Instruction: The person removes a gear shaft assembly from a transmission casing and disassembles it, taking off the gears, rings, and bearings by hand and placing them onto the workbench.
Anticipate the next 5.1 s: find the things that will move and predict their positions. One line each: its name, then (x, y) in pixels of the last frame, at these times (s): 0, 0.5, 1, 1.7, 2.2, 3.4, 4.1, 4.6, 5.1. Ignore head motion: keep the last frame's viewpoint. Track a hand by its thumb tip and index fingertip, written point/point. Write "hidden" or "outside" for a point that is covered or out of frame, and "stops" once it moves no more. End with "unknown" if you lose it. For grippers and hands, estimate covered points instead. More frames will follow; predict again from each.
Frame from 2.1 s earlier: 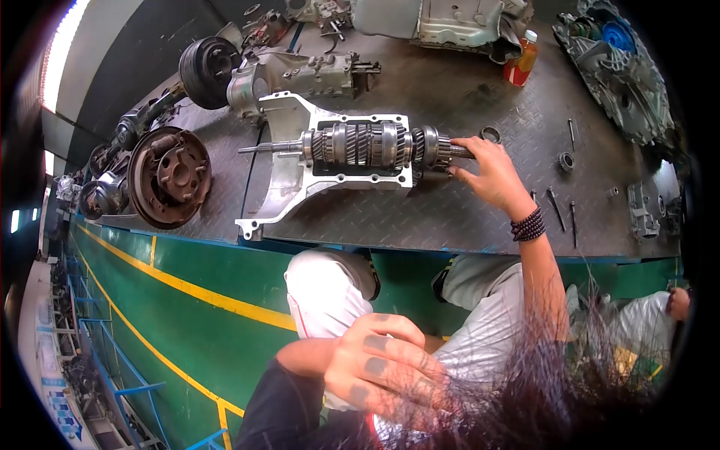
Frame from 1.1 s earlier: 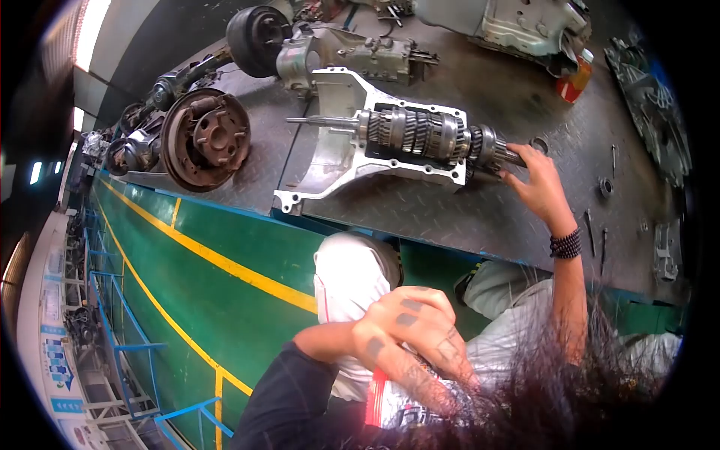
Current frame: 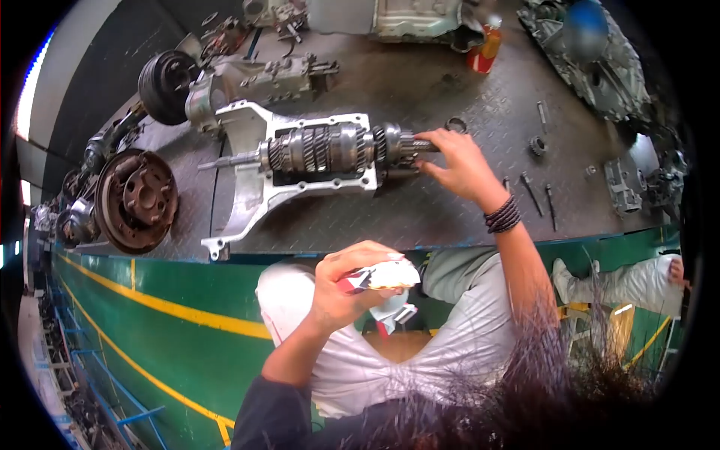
red and white snack wrapper: (385, 288) (354, 276) (359, 278) (358, 278) (358, 276) (356, 280) (361, 275) stops
left hand: (396, 297)/(394, 261) (350, 271)/(347, 246) (358, 276)/(356, 246) (359, 274)/(356, 246) (358, 273)/(357, 247) (364, 265)/(366, 248) stops
right hand: (424, 164)/(421, 139) (439, 160)/(444, 154) stops

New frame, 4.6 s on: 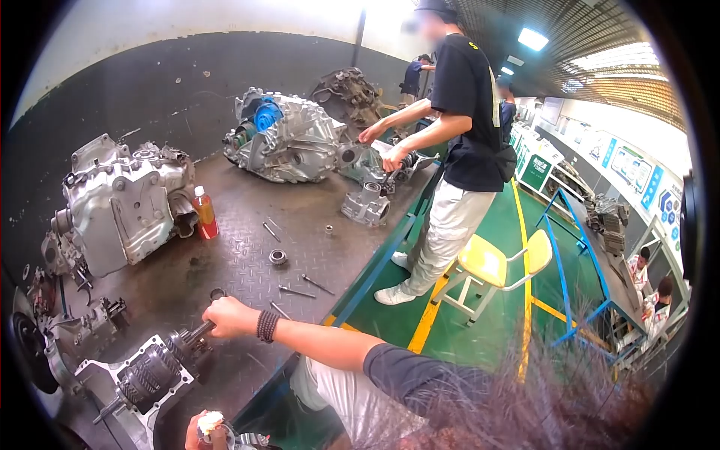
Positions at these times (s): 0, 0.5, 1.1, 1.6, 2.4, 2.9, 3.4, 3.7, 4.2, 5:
red and white snack wrapper: (227, 433) (228, 431) (230, 435) (226, 425) (214, 433) (215, 436) (213, 439) (202, 431) (212, 422) (228, 433)
left hand: (224, 424)/(213, 413) (223, 422)/(214, 412) (225, 425)/(213, 413) (230, 421)/(216, 408) (224, 429)/(204, 413) (224, 432)/(203, 415) (221, 435)/(201, 418) (206, 428)/(191, 414) (215, 416)/(206, 405) (217, 419)/(208, 407)
right hand: (212, 330)/(215, 324) (213, 329)/(215, 323) (212, 331)/(216, 324) (210, 330)/(216, 322) (213, 330)/(217, 321) (207, 332)/(201, 323) (206, 323)/(192, 314) (223, 318)/(198, 294) (244, 316)/(231, 302) (244, 324)/(233, 316)

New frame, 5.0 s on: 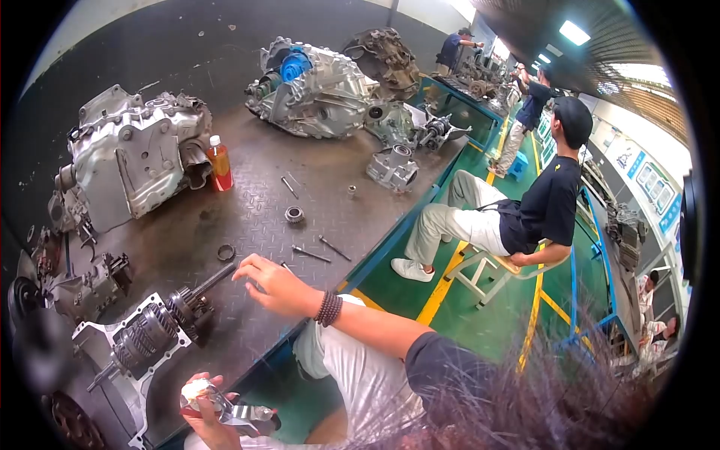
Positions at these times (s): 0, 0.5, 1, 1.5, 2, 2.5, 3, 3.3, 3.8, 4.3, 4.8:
red and white snack wrapper: (223, 406) (227, 409) (225, 409) (225, 409) (228, 406) (230, 394) outside outside outside hidden (192, 403)
left hand: (212, 391)/(204, 376) (211, 393)/(207, 375) (207, 401)/(209, 382) (207, 396)/(211, 385) (209, 395)/(213, 382) (225, 390)/(224, 373) outside outside outside unknown
right hand: (250, 287)/(239, 278) (249, 288)/(238, 279) (248, 287)/(237, 278) (248, 286)/(237, 277) (250, 284)/(239, 276) (244, 281)/(230, 275) (244, 284)/(232, 279) (247, 284)/(235, 279) (255, 283)/(241, 277) (250, 287)/(238, 284) (257, 441)/(200, 387)

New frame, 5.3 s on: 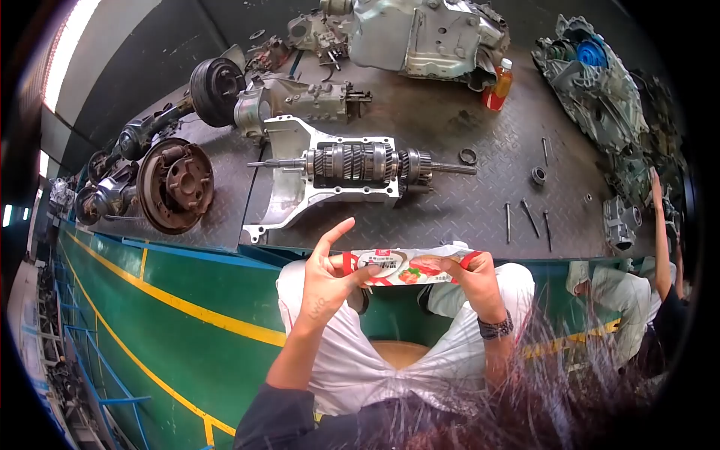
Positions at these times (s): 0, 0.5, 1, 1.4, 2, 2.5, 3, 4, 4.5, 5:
red and white snack wrapper: (407, 267) (393, 252) (196, 213) (235, 179) stops
left hand: (376, 270)/(348, 221) (339, 302)/(316, 224) (204, 228)/(189, 218) (226, 186)/(215, 182) (268, 150)/(252, 126) (275, 164)/(280, 150) (323, 145)/(318, 102) (409, 186)/(400, 147) (414, 191)/(390, 148) (392, 185)/(377, 147)
right hand: (440, 263)/(433, 262) (432, 266)/(426, 259) (390, 306)/(404, 254) (471, 292)/(472, 269) (463, 191)/(465, 156) (453, 177)/(459, 175) (445, 178)/(452, 173) (426, 193)/(432, 153) (410, 195)/(415, 156) (410, 194)/(414, 157)

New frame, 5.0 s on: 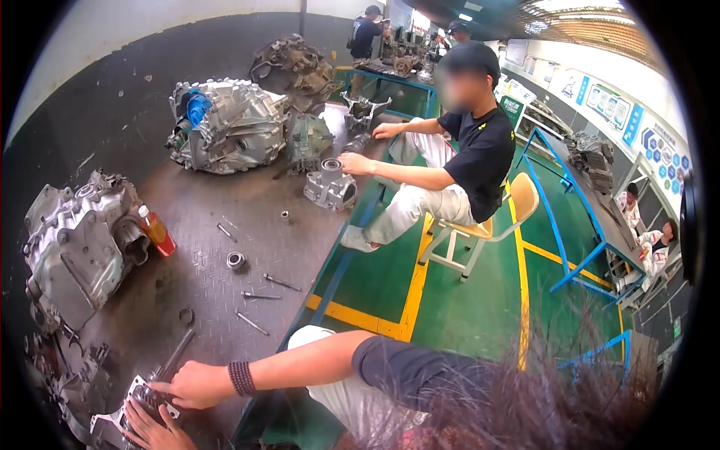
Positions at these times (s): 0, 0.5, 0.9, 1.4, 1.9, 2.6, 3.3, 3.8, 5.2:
dark metal ring: (187, 317) (187, 317) (187, 317) (187, 317) (187, 317) (187, 317) (187, 317) (184, 319) (186, 300)
left hand: (166, 410)/(132, 401) (164, 409)/(130, 404) (163, 407)/(130, 401) (160, 408)/(130, 399) (171, 430)/(124, 425) (160, 435)/(115, 429) stops
right hand: (178, 402)/(151, 380) (179, 399)/(146, 373) (183, 401)/(149, 374) (180, 395)/(148, 370) (161, 276)/(158, 252) (171, 397)/(148, 363) (189, 323)/(179, 301) (190, 323)/(175, 305) (180, 306)/(175, 291)

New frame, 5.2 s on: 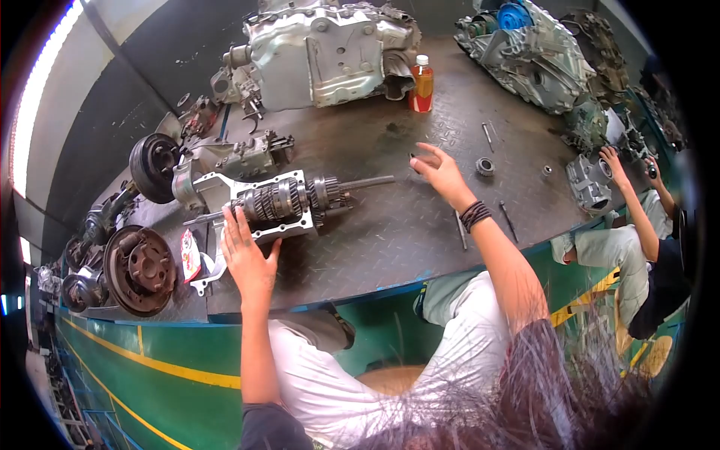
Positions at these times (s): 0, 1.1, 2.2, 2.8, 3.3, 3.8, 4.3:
steel gear shaft assembly: (279, 200) (279, 200) (279, 200) (279, 200) (302, 197) stops
dark metal ring: (417, 161) (484, 162) (460, 159) hidden hidden hidden hidden
small cylindrical steel bearing: (485, 166) (489, 169) (462, 166) hidden hidden hidden hidden
left hand: (277, 240)/(236, 208) (276, 239)/(236, 207) (280, 241)/(236, 209) (334, 208)/(335, 170) (342, 203)/(337, 165) (344, 201)/(353, 166) (342, 197)/(344, 165)
right hand: (414, 162)/(416, 146) (482, 171)/(485, 155) (467, 149)/(459, 149) (397, 350)/(396, 349) (398, 333)/(400, 332) (408, 325)/(405, 318) (403, 317)/(405, 311)

